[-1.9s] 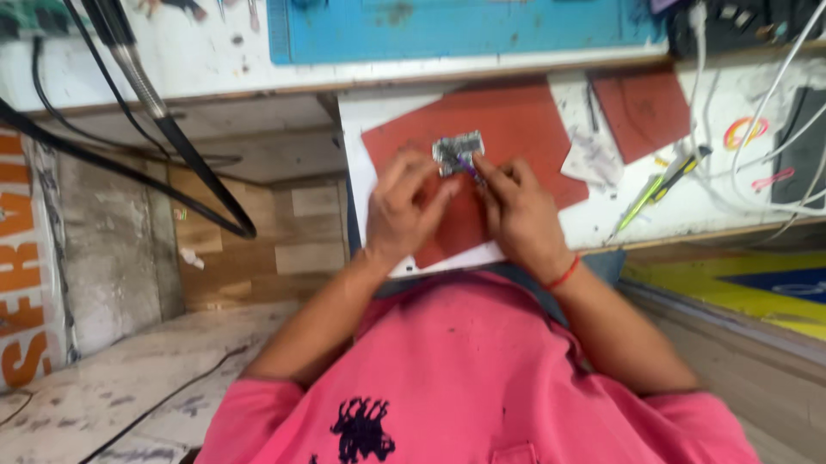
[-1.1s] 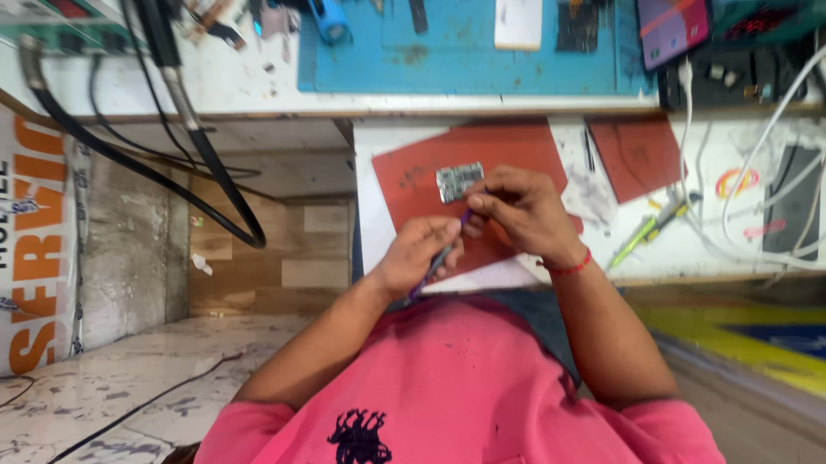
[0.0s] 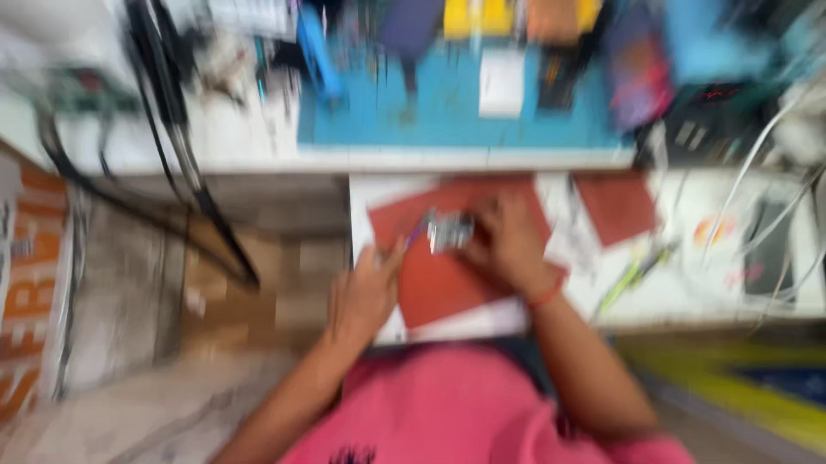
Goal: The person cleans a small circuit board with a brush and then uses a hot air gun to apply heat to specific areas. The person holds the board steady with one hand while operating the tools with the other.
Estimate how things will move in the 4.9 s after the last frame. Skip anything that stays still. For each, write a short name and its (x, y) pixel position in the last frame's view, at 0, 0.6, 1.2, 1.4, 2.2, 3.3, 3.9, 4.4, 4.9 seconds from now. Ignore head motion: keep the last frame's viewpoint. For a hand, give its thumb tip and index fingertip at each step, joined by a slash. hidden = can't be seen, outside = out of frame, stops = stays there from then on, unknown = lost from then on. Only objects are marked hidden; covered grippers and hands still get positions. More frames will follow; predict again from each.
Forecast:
small green circuit board: (450, 232) (447, 229) (447, 223) (446, 220) (448, 219) (449, 223) (440, 194) (442, 212) (443, 211)
purple toothbrush: (407, 241) (420, 245) (435, 244) (438, 241) (437, 233) (406, 235) (416, 227) (401, 221) (406, 226)
left hand: (398, 268)/(411, 243) (409, 265)/(424, 247) (419, 262)/(433, 243) (418, 262)/(434, 241) (417, 263)/(432, 240) (393, 255)/(411, 238) (394, 240)/(412, 221) (389, 244)/(407, 223) (392, 250)/(407, 229)
right hand: (454, 236)/(462, 199) (465, 238)/(464, 206) (465, 240)/(465, 208) (463, 238)/(467, 204) (460, 238)/(467, 204) (461, 238)/(466, 205) (469, 204)/(462, 178) (467, 215)/(460, 190) (468, 215)/(460, 193)

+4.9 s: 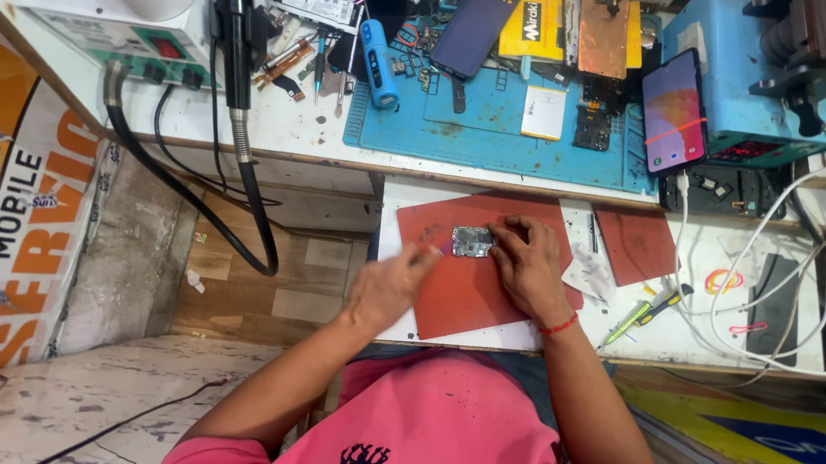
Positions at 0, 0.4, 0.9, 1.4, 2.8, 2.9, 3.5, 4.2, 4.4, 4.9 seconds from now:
small green circuit board: (472, 241) (474, 242) (470, 228) (469, 238) (476, 259) stops
purple toothbrush: (434, 250) (435, 247) (439, 266) (428, 264) (448, 265) (456, 276) (445, 266) (448, 278) (444, 280) (434, 266)
left hand: (416, 272)/(435, 253) (417, 271)/(437, 254) (416, 279)/(435, 264) (421, 282)/(430, 262) (429, 277)/(453, 265) (430, 279)/(453, 266) (430, 282)/(447, 271) (422, 281)/(444, 267) (418, 281)/(440, 270) (414, 281)/(436, 268)
right hand: (495, 249)/(492, 226) (495, 249)/(492, 226) (494, 250)/(494, 226) (476, 253)/(477, 221) (502, 269)/(495, 244) (501, 269)/(494, 244) stops

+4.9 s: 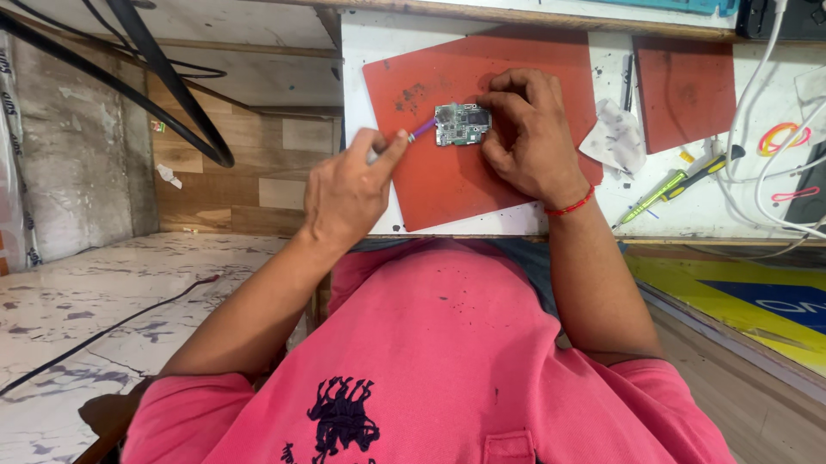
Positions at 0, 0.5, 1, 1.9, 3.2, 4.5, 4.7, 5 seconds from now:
purple toothbrush: (409, 138) (410, 140) (409, 143) (408, 140) (433, 138) (425, 153) (424, 158) (409, 138)
left hand: (385, 159)/(412, 140) (381, 153)/(406, 133) (381, 156)/(404, 132) (385, 165)/(414, 146) (408, 155)/(429, 133) (389, 163)/(416, 140) (389, 162)/(419, 140) (382, 162)/(413, 137)

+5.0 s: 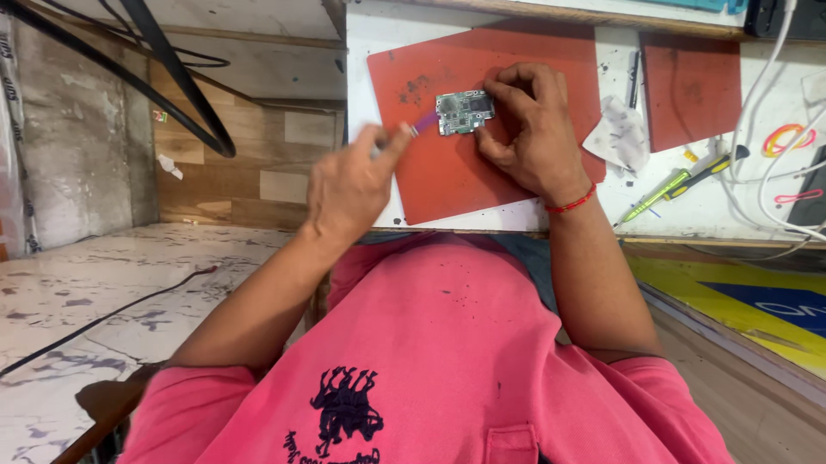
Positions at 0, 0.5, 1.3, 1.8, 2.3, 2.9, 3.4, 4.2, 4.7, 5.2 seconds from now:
small green circuit board: (463, 112) (463, 119) (463, 110) (460, 105) (465, 100) (457, 98) (465, 99) (460, 92) (462, 105) (456, 108)
purple toothbrush: (412, 131) (415, 127) (465, 129) (480, 117) (466, 122) (473, 111) (463, 120) (488, 91) stops
left hand: (384, 156)/(415, 130) (402, 158)/(409, 148) (450, 144)/(431, 94) (452, 138)/(423, 104) (451, 140)/(424, 101) (447, 137)/(423, 103) (446, 138)/(425, 100) (448, 128)/(432, 87) (446, 136)/(431, 94) (445, 134)/(424, 98)
right hand: (485, 130)/(487, 85) (479, 142)/(487, 98) (496, 178)/(473, 131) (508, 167)/(482, 116) (507, 158)/(479, 111) (505, 163)/(479, 116) (500, 161)/(476, 113) (514, 168)/(492, 112) (509, 156)/(492, 100) (512, 145)/(490, 103)

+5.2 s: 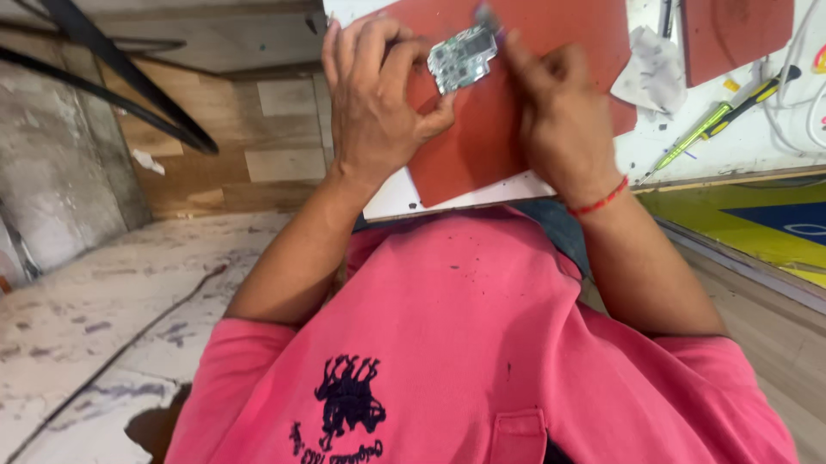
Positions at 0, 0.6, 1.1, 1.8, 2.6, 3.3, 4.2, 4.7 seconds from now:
small green circuit board: (462, 59) (467, 49) (468, 48) (462, 48) (464, 49) (463, 45) (455, 31) (457, 29)
purple toothbrush: (498, 36) (464, 75) (460, 78) (463, 70) (464, 81) (460, 73) (475, 18) (463, 38)
left hand: (452, 91)/(425, 52) (449, 91)/(425, 47) (451, 91)/(426, 46) (449, 93)/(421, 32) (450, 89)/(421, 37) (445, 82)/(418, 20) (447, 85)/(421, 32) (446, 89)/(420, 42)
right hand: (528, 96)/(500, 48) (515, 115)/(480, 65) (512, 110)/(475, 62) (511, 108)/(474, 60) (515, 106)/(480, 63) (498, 101)/(457, 51) (508, 97)/(474, 52) (509, 103)/(470, 59)

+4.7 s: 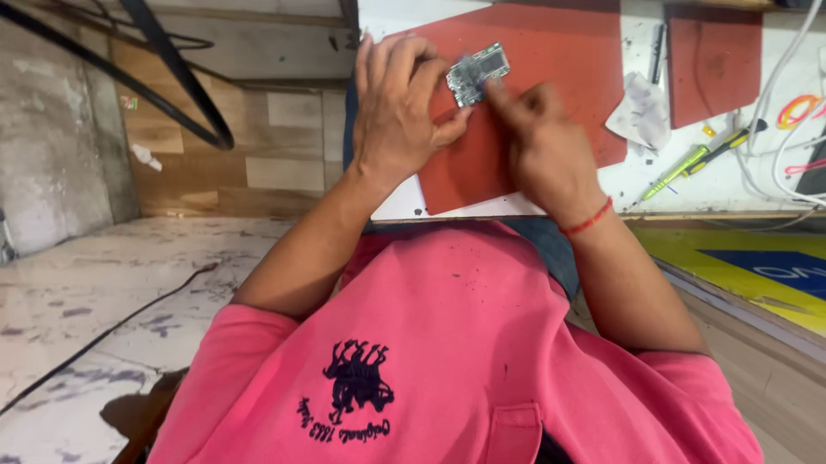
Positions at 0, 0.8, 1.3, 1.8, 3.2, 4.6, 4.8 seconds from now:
small green circuit board: (478, 73) (478, 104) (486, 106) (484, 109) (482, 91) stops
purple toothbrush: (483, 81) (470, 126) (473, 128) (479, 128) (486, 96) (512, 65) (502, 86)
left hand: (463, 124)/(444, 81) (461, 145)/(445, 99) (465, 139)/(446, 95) (464, 139)/(445, 97) (463, 126)/(444, 80) (470, 125)/(457, 75) (467, 125)/(457, 75)
right hand: (519, 140)/(488, 99) (520, 166)/(488, 117) (523, 159)/(492, 115) (522, 159)/(492, 115) (519, 138)/(496, 91) (535, 132)/(512, 86) (525, 142)/(499, 99)

